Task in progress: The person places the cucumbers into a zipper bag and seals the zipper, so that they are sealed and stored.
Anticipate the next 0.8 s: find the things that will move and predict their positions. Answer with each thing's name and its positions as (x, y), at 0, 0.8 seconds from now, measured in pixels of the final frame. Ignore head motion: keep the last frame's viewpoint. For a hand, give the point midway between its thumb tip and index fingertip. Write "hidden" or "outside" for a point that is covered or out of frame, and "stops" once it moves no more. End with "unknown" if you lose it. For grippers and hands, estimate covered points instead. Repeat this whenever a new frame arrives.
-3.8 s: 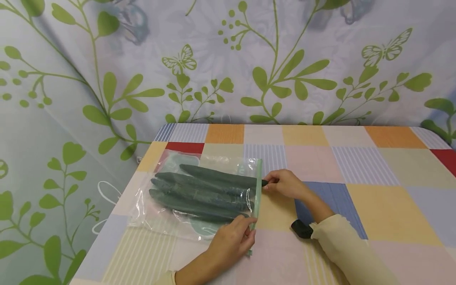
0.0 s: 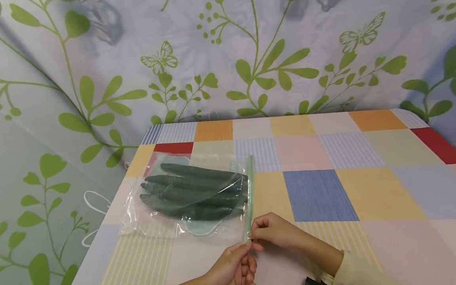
right hand: (257, 240) (258, 198)

